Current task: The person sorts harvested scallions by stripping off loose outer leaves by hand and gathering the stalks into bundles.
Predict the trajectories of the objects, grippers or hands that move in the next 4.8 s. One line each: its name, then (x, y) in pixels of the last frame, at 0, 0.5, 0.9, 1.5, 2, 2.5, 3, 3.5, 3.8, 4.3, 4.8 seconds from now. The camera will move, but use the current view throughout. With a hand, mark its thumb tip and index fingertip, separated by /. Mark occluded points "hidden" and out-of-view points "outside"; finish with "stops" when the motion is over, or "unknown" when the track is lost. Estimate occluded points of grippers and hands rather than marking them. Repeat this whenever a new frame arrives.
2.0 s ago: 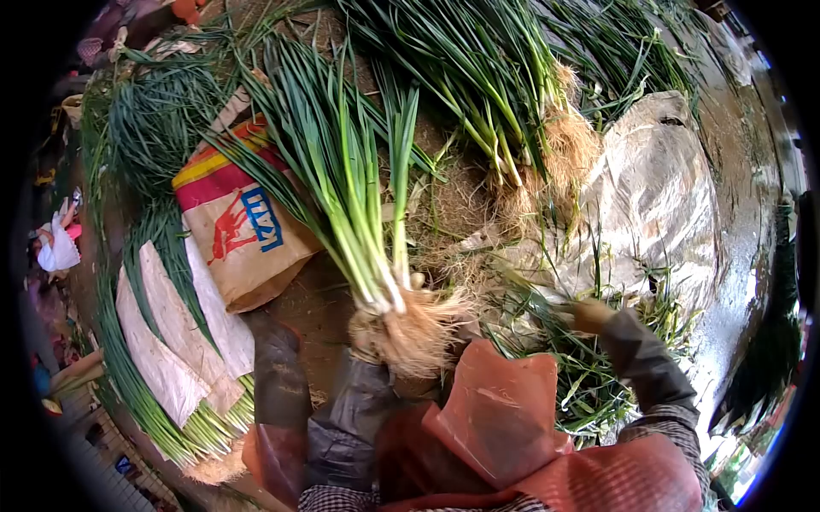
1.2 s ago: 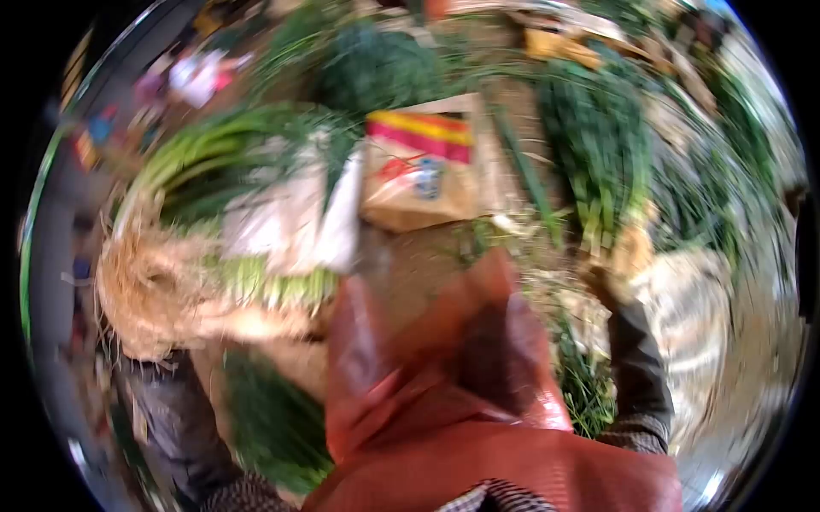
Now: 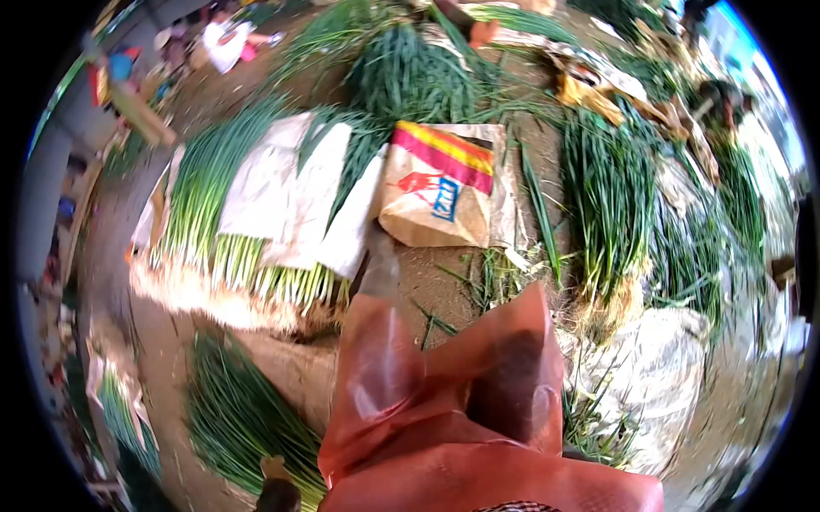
tan sack with colored stripes: (442, 186) (452, 184) (436, 157) (219, 191) (245, 361) (264, 384) (264, 384) (264, 384) (264, 384) hidden hidden
left hand: (276, 453)/(267, 452) (420, 236)/(435, 201) (387, 122)/(385, 124) (95, 314)/(89, 307) (277, 485)/(276, 481) (305, 446)/(305, 447) (318, 331)/(319, 331) (494, 234)/(495, 225) (540, 266)/(552, 256) (535, 278)/(535, 276) (555, 293)/(556, 291)
right hand: (502, 394)/(500, 389) (548, 346)/(549, 342) (520, 268)/(541, 244) (368, 177)/(350, 161) (273, 308)/(279, 306) (542, 266)/(545, 261) (496, 304)/(496, 282) (506, 245)/(506, 223) (604, 459)/(610, 456) (584, 269)/(584, 270) (584, 292)/(585, 294)

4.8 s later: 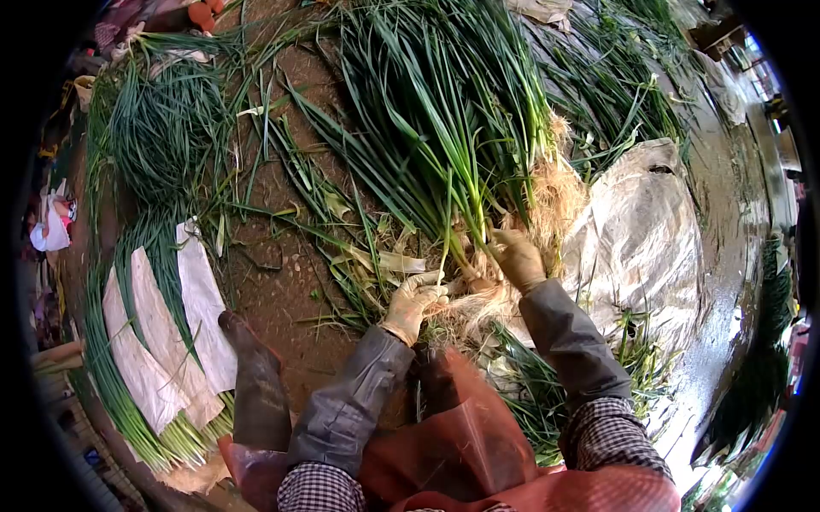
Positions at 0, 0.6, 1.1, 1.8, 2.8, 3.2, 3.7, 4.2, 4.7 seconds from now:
bundle of peeled scallions: hidden (450, 225) (460, 227) (463, 225) (427, 237) (436, 238) (394, 219) (334, 209) (152, 181)
left hand: (436, 289)/(438, 280) (444, 313)/(446, 300) (464, 314)/(464, 301) (452, 329)/(467, 306) (442, 333)/(454, 308) (451, 342)/(470, 316) (382, 313)/(416, 292) (304, 307)/(351, 288) (149, 323)/(173, 298)
right hand: (480, 254)/(485, 249) (495, 297)/(509, 291) (461, 254)/(454, 263) (521, 304)/(531, 292) (433, 272)/(426, 275) (541, 357)/(532, 361) (425, 260)/(425, 246) (449, 242)/(448, 192) (600, 320)/(601, 303)

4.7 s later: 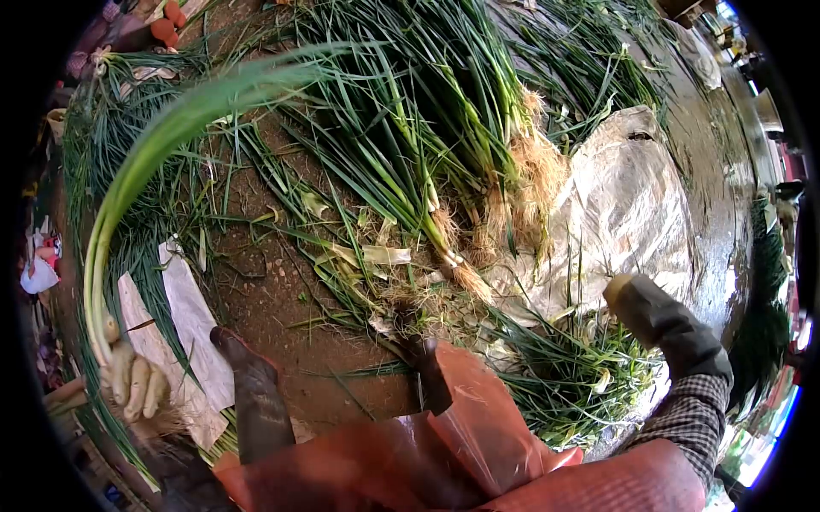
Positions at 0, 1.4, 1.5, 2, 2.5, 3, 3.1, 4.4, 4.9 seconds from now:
bundle of peeled scallions: (122, 198) (340, 250) (348, 250) (354, 259) (348, 248) (328, 242) (330, 239) (333, 253) (328, 242)
left hand: (134, 346)/(154, 316) (417, 307)/(409, 294) (415, 307)/(410, 296) (430, 327)/(426, 314) (395, 313)/(419, 293) (410, 295)/(407, 281) (409, 303)/(410, 295) (408, 332)/(405, 312) (392, 315)/(392, 290)
right hand: (595, 292)/(594, 275) (402, 270)/(404, 277) (414, 279)/(417, 287) (412, 290)/(423, 302) (483, 247)/(493, 252) (414, 263)/(414, 267) (443, 244)/(440, 245) (443, 247)/(439, 247) (455, 171)/(456, 168)

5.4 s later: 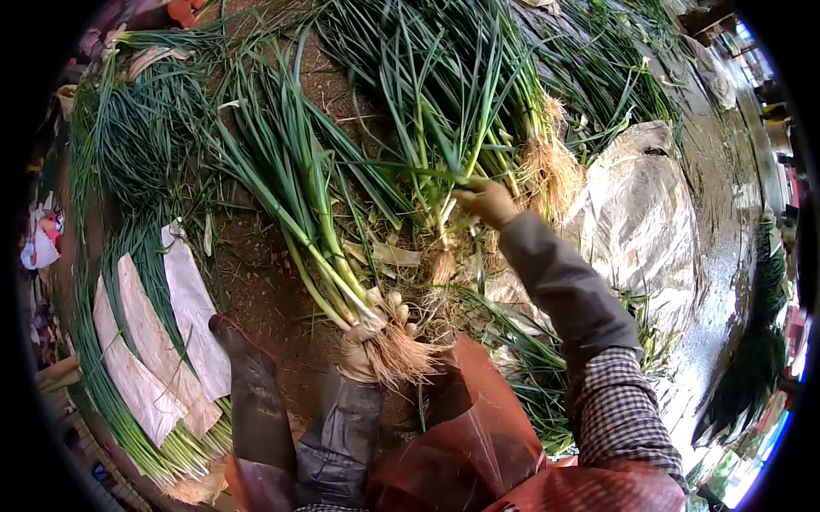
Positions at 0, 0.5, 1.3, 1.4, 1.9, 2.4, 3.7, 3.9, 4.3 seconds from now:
bundle of peeled scallions: (314, 237) (358, 229) (360, 240) (359, 240) (360, 234) (353, 242) (349, 250) stops
left hand: (375, 326)/(375, 297) (438, 310)/(439, 286) (431, 322)/(431, 299) (435, 321)/(436, 296) (437, 311)/(438, 289) (432, 317)/(433, 301) (416, 328)/(414, 311) (423, 323)/(422, 308) (422, 332)/(428, 314)
right hand: (457, 188)/(454, 187) (537, 242)/(521, 253) (533, 265)/(539, 259) (473, 234)/(482, 229) (487, 288)/(480, 297) (417, 267)/(417, 269) (437, 256)/(438, 259) (479, 314)/(473, 320) (516, 318)/(512, 305)

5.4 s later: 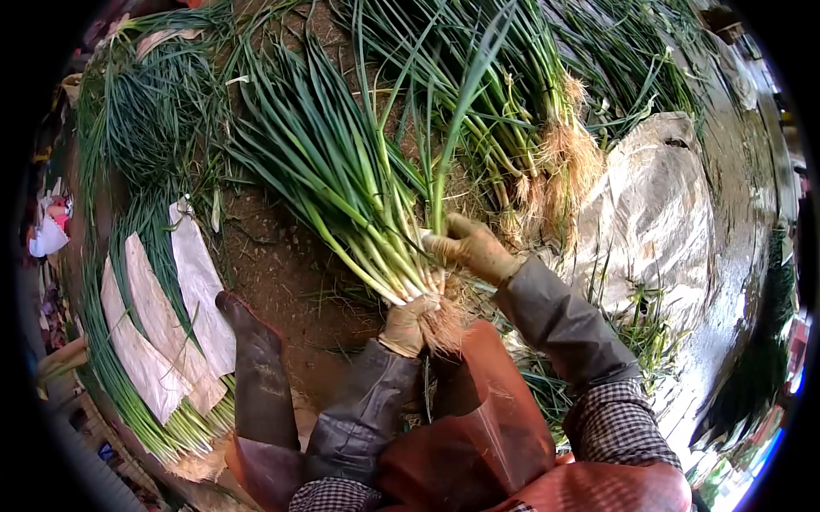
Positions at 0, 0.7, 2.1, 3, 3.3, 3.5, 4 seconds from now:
bundle of peeled scallions: (372, 218) (359, 224) hidden (295, 500) hidden hidden hidden
pile of unpeeled scallions: (493, 83) (493, 83) (493, 83) (493, 83) (493, 83) (493, 83) (504, 56)
left hand: (434, 302)/(428, 271) (413, 309)/(416, 285) unknown
right hand: (431, 240)/(435, 240) (470, 219)/(466, 230) (549, 314)/(549, 304) (496, 375)/(501, 351) (562, 343)/(570, 315) (580, 195)/(604, 165) (478, 170)/(474, 153)

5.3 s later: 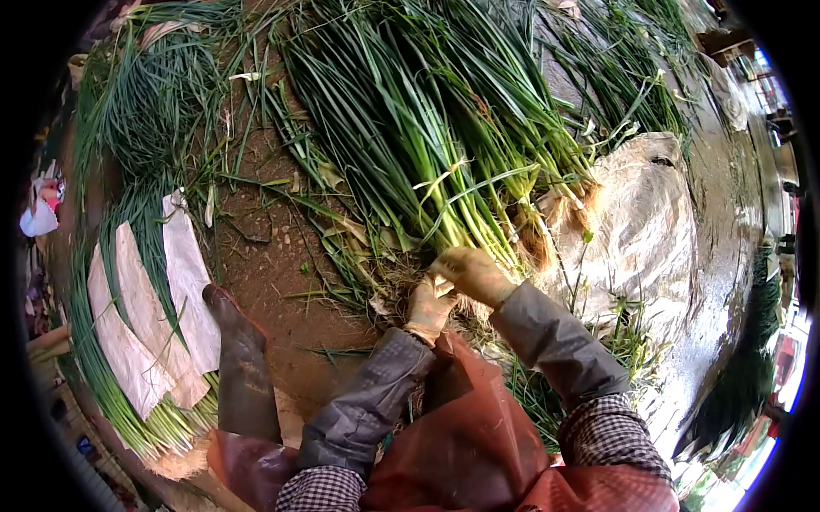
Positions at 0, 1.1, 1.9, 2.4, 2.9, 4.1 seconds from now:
small bunch of peeled scallions: hidden (398, 220) (388, 217) (375, 220) (393, 232) (371, 242)
left hand: (461, 288)/(449, 261) (421, 294)/(427, 279) (417, 316)/(431, 300) (446, 304)/(447, 289) (439, 314)/(444, 300) (424, 320)/(421, 310)
right hand: (439, 264)/(442, 262) (428, 269)/(426, 257) (558, 339)/(564, 342) (437, 261)/(441, 268) (471, 301)/(467, 285) (422, 270)/(428, 261)

